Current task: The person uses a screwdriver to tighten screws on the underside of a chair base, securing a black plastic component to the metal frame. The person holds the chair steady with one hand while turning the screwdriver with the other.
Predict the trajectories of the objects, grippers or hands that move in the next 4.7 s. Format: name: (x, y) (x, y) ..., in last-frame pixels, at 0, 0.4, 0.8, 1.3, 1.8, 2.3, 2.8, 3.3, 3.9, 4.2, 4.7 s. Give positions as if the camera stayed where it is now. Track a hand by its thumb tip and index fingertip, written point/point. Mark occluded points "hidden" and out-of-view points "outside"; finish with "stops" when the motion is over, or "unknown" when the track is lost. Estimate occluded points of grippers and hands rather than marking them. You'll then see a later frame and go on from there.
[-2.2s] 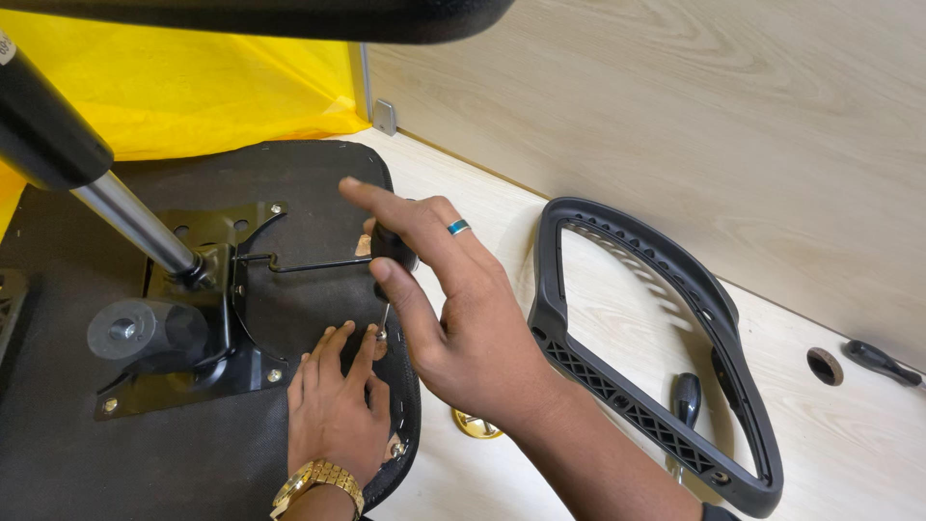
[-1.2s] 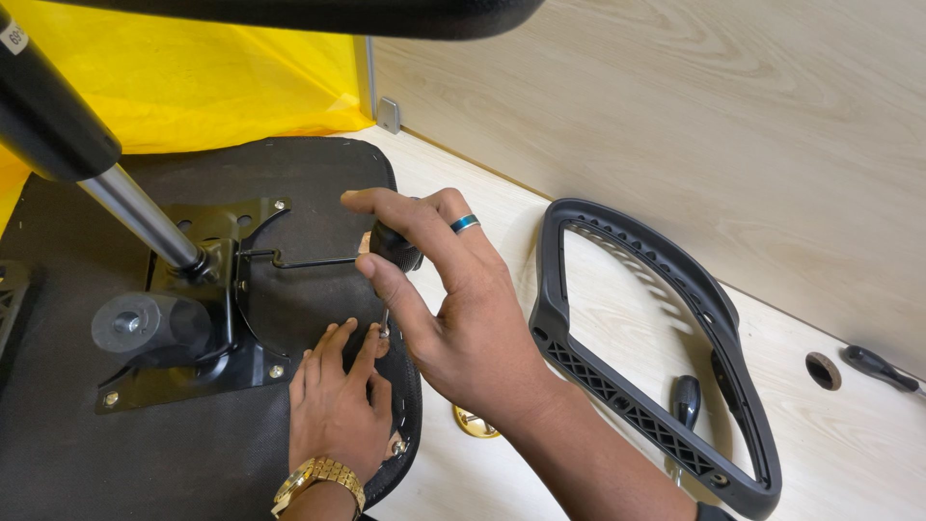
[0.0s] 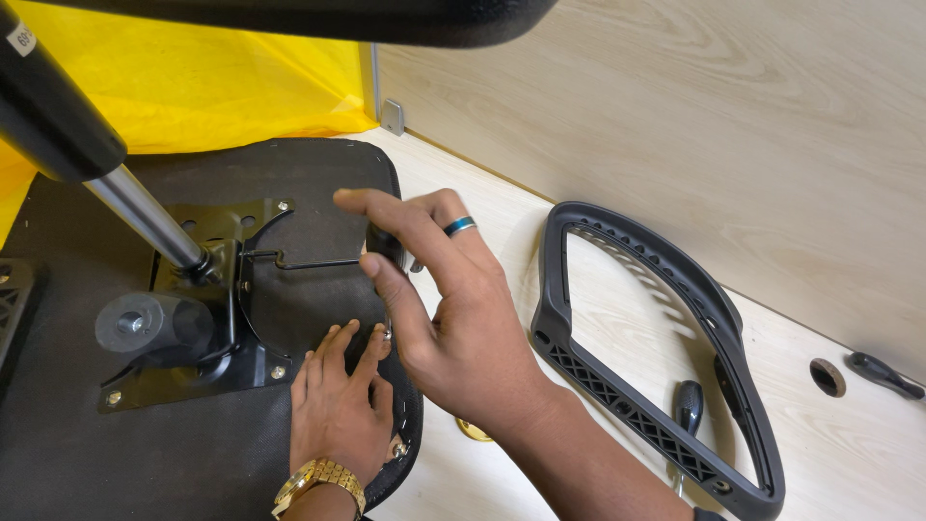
black-handled screwdriver: (388, 255) (390, 254) (382, 259) (384, 261) (394, 258) (385, 249) (368, 255) (382, 258) (405, 250) (401, 260) (384, 259)
right hand: (367, 261)/(341, 192) (372, 261)/(350, 191) (364, 276)/(340, 209) (362, 273)/(346, 224) (369, 267)/(354, 201) (375, 262)/(345, 178) (354, 274)/(322, 195) (371, 275)/(339, 211) (401, 254)/(373, 175) (389, 271)/(365, 203) (364, 271)/(342, 210)

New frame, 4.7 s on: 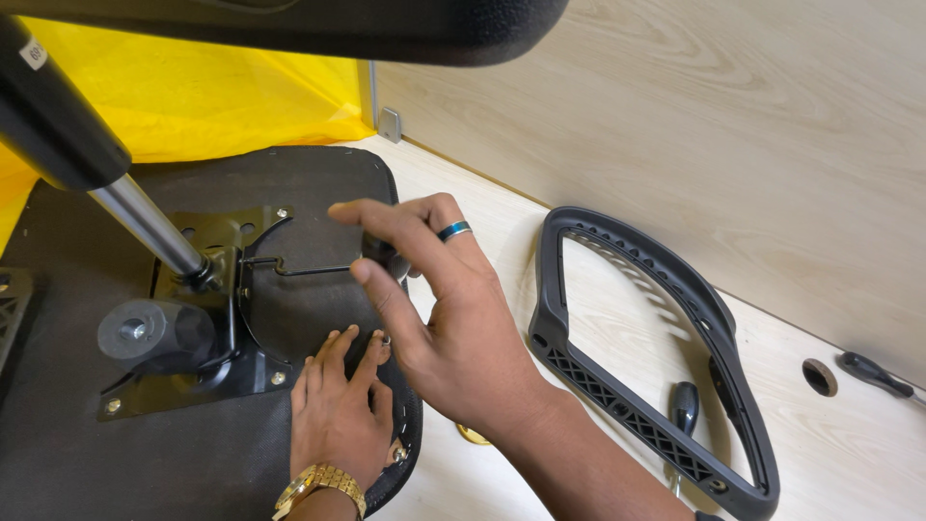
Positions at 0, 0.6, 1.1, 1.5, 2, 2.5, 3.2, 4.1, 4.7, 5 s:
black-handled screwdriver: (385, 262) (413, 255) (415, 256) (395, 255) (394, 256) (378, 259) (390, 266) (395, 261) (371, 255) (401, 250)
right hand: (365, 274)/(344, 215) (407, 262)/(384, 196) (417, 256)/(388, 186) (398, 269)/(361, 187) (403, 266)/(362, 188) (371, 275)/(337, 210) (363, 276)/(346, 212) (380, 271)/(352, 202) (370, 271)/(332, 201) (394, 265)/(373, 190)

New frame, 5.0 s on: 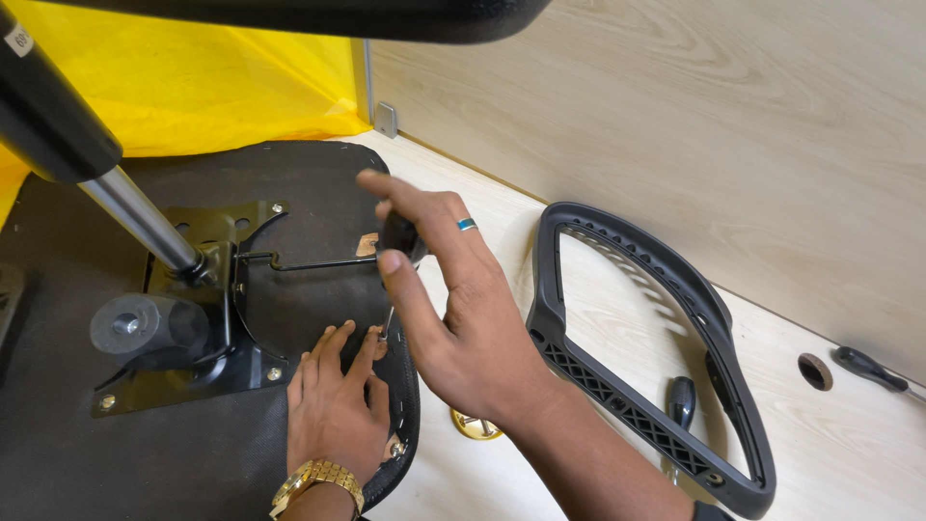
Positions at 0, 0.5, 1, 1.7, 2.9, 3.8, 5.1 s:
right hand: (391, 261)/(370, 185) (400, 255)/(371, 177) (379, 262)/(361, 194) (397, 261)/(373, 177) (390, 248)/(359, 176) (389, 249)/(357, 177) (379, 259)/(351, 189)

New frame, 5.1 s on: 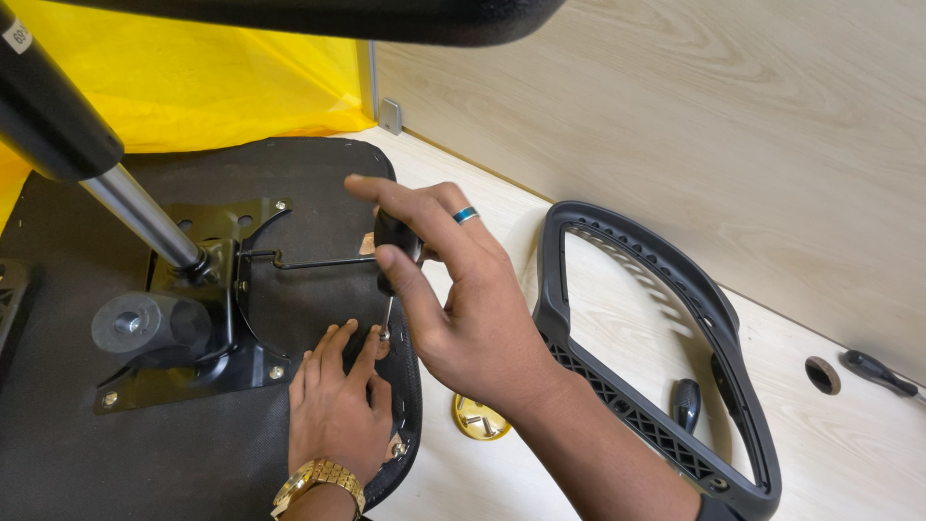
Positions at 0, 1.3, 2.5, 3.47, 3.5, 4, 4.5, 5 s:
black-handled screwdriver: (395, 247) (390, 256) (371, 264) (381, 268) (381, 268) (313, 274) (335, 279) (319, 281)
small silver screw: (385, 336) (390, 337) (324, 358) (322, 345) (324, 345) (292, 350) (290, 364) (281, 371)
right hand: (385, 258)/(358, 186) (373, 274)/(355, 206) (382, 248)/(357, 177) (380, 244)/(377, 181) (381, 247)/(379, 187) (297, 277)/(275, 215) (360, 256)/(328, 169) (345, 272)/(310, 177)

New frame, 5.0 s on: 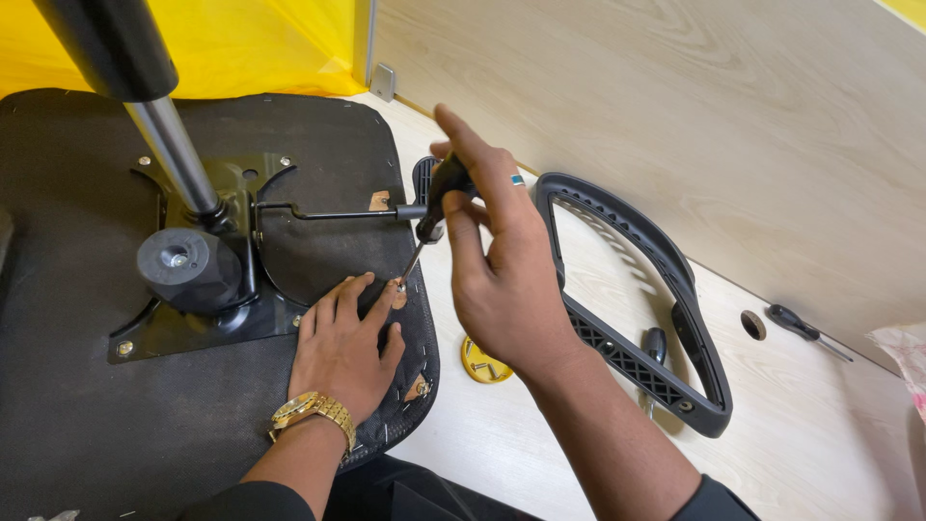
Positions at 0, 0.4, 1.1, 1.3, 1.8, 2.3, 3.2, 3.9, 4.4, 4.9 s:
black-handled screwdriver: (435, 211) (424, 209) (443, 190) (447, 192) (458, 205) (456, 211) (442, 203) (447, 198) (439, 202) (446, 206)
right hand: (454, 205)/(443, 119) (433, 202)/(413, 127) (424, 192)/(420, 122) (443, 187)/(430, 113) (451, 195)/(449, 128) (454, 200)/(453, 139) (433, 200)/(426, 141) (435, 199)/(437, 145) (434, 218)/(423, 132) (426, 217)/(438, 164)

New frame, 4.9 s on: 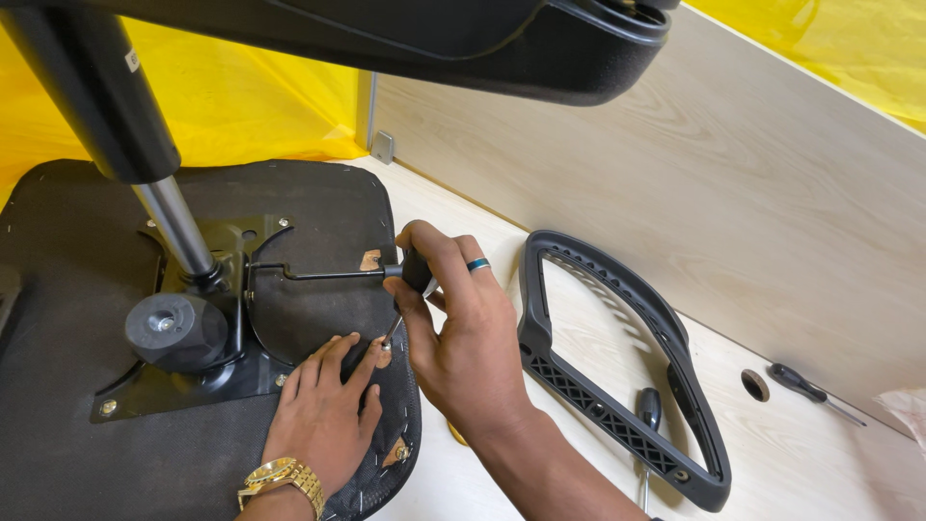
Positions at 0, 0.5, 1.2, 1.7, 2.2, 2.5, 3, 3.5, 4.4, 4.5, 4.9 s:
black-handled screwdriver: (414, 276) (417, 280) (492, 344) (523, 390) (510, 427) (510, 442) (503, 432) (519, 436) stops
left hand: (375, 392)/(378, 337) (378, 392)/(381, 339) (392, 414)/(372, 347) (404, 482)/(389, 369) (396, 478)/(392, 375) (403, 465)/(393, 376) (407, 431)/(394, 364) (367, 379)/(377, 366) (375, 308)/(356, 246) (377, 300)/(361, 249) (382, 302)/(369, 263)
right hand: (395, 286)/(405, 238) (396, 279)/(411, 234) (525, 316)/(563, 286) (572, 332)/(592, 323) (480, 375)/(490, 383) (478, 406)/(495, 405) (466, 393)/(488, 389) (499, 391)/(506, 385) (489, 392)/(504, 389) stops

